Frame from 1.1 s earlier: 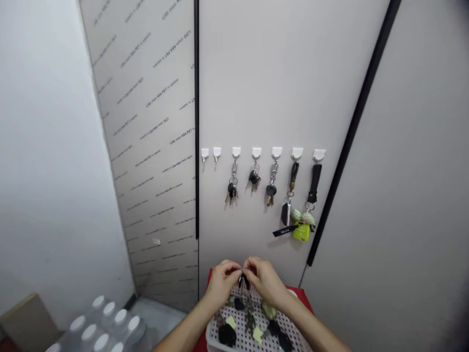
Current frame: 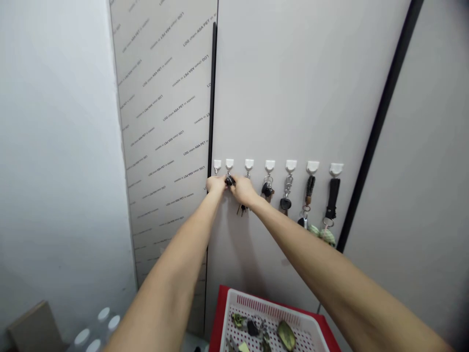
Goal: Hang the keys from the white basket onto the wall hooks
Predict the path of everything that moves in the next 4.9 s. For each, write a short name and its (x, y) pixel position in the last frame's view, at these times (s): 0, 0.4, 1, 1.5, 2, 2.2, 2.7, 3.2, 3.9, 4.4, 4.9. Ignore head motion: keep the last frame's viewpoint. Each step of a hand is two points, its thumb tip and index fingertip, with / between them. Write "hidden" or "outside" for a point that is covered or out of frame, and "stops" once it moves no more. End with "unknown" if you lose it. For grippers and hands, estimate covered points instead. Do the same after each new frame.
bunch of brass and dark keys: (262, 334) (262, 334) (262, 334) (262, 334) (262, 334) (262, 334) (266, 339) (268, 326) (248, 261) (219, 200) (212, 190)
black keys with yellow tag: outside outside outside outside (260, 314) (257, 300) (248, 322) (245, 320) outside stops
left hand: (226, 175)/(225, 177) (234, 234)/(233, 236) (260, 328)/(265, 327) outside (260, 329)/(263, 329) (258, 313)/(259, 310) (244, 325)/(247, 325) (244, 325)/(248, 326) (246, 244)/(246, 247) (219, 183)/(219, 185) unknown
right hand: (232, 186)/(228, 182) (257, 254)/(250, 245) outside outside/(274, 350) (271, 327)/(260, 304) (266, 303)/(260, 300) (268, 329)/(260, 326) (275, 306)/(274, 314) (251, 239)/(251, 242) (224, 189)/(221, 185) (215, 187)/(210, 185)

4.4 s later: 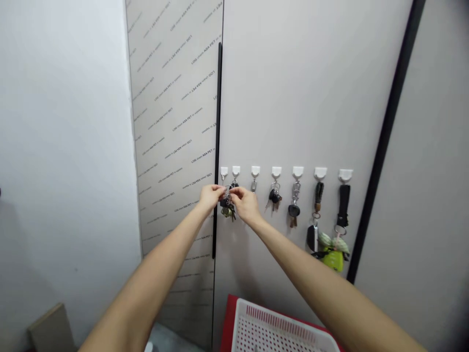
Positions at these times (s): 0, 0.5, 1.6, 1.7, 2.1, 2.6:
bunch of brass and dark keys: (227, 206) (220, 196) stops
right hand: (231, 195)/(229, 192) (223, 193)/(218, 191) (289, 332)/(278, 331) (288, 331)/(280, 332) (331, 246)/(334, 213) (339, 229)/(345, 194)

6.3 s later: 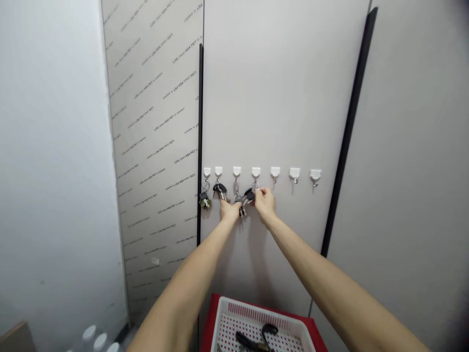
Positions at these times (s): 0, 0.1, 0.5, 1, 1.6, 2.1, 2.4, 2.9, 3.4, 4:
black keys on plain ring: hidden (256, 191) (260, 180) (236, 216) hidden hidden hidden hidden hidden hidden
black key bunch on metal clip: (239, 202) (242, 206) (242, 173) (264, 318) hidden hidden hidden hidden hidden hidden
small bunch of black-headed keys: (220, 190) (220, 190) (220, 190) (220, 190) (215, 190) (213, 177) (208, 188) (238, 251) (269, 337) hidden
bunch of brass and dark keys: (204, 199) (204, 199) (204, 199) (204, 199) (199, 196) (192, 174) (198, 177) (202, 204) (248, 331) (243, 340)
left hand: (241, 203)/(232, 199) (244, 198)/(242, 197) (244, 171)/(245, 172) (258, 319)/(260, 319) (211, 201)/(200, 192) (199, 173)/(197, 171) (202, 178)/(203, 172) (209, 201)/(209, 195) (248, 348)/(251, 317) (265, 217)/(270, 247)

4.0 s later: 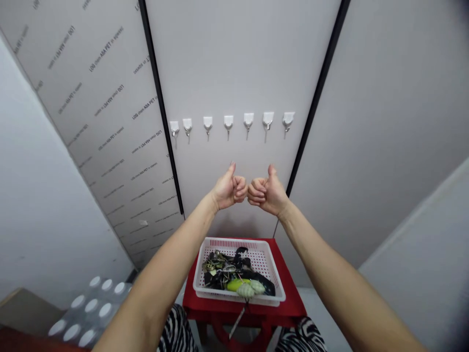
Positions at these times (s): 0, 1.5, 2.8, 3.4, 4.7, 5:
lime-green fob keychain with black strap and bow: (245, 286) (258, 240) (250, 264) (249, 268) (268, 266) (256, 253)
left hand: (234, 163)/(237, 189) (240, 267)/(238, 252) (244, 255)/(248, 252) (250, 275)/(261, 282) (272, 242)/(271, 238) (265, 227)/(268, 227)
right hand: (274, 163)/(267, 192) (269, 235)/(268, 240) (257, 260)/(253, 255) (250, 253)/(252, 262) (273, 236)/(267, 229) (265, 256)/(256, 244)

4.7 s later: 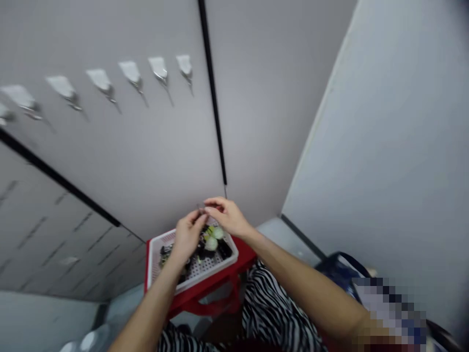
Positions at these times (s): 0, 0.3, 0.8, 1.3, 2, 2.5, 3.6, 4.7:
lime-green fob keychain with black strap and bow: (213, 238) (196, 234) (203, 227) (212, 206) (208, 227) (208, 208) (203, 144) (197, 152)
left hand: (206, 216)/(209, 211) (191, 206)/(199, 203) (176, 204)/(177, 197) (185, 233)/(189, 229) (180, 196)/(176, 178) (191, 175)/(191, 172) (192, 99)/(190, 101) (183, 249)/(186, 245)
right hand: (205, 210)/(201, 205) (201, 235)/(193, 225) (204, 226)/(197, 225) (213, 203)/(206, 208) (187, 205)/(186, 213) (194, 183)/(188, 184) (189, 88)/(192, 94) (200, 245)/(196, 240)

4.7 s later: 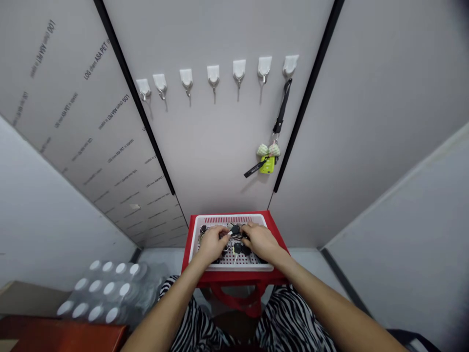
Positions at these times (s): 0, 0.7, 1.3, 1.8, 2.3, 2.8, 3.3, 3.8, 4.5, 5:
car key fob with black and brown strap: (260, 250) (260, 250) (260, 250) (241, 236) (234, 237) (240, 195) (263, 122) (257, 127) stops
left hand: (228, 236)/(230, 234) (228, 235)/(230, 236) (228, 240)/(232, 240) (239, 224)/(247, 238) (240, 224)/(239, 225) (250, 169)/(247, 172) (266, 86)/(268, 92) unknown
right hand: (244, 240)/(241, 233) (251, 247)/(242, 236) (246, 239)/(237, 225) (249, 229)/(246, 212) (242, 230)/(239, 220) (247, 162)/(244, 162) (263, 75)/(261, 83) (262, 102)/(263, 102) (226, 254)/(217, 245) (235, 219)/(236, 225)

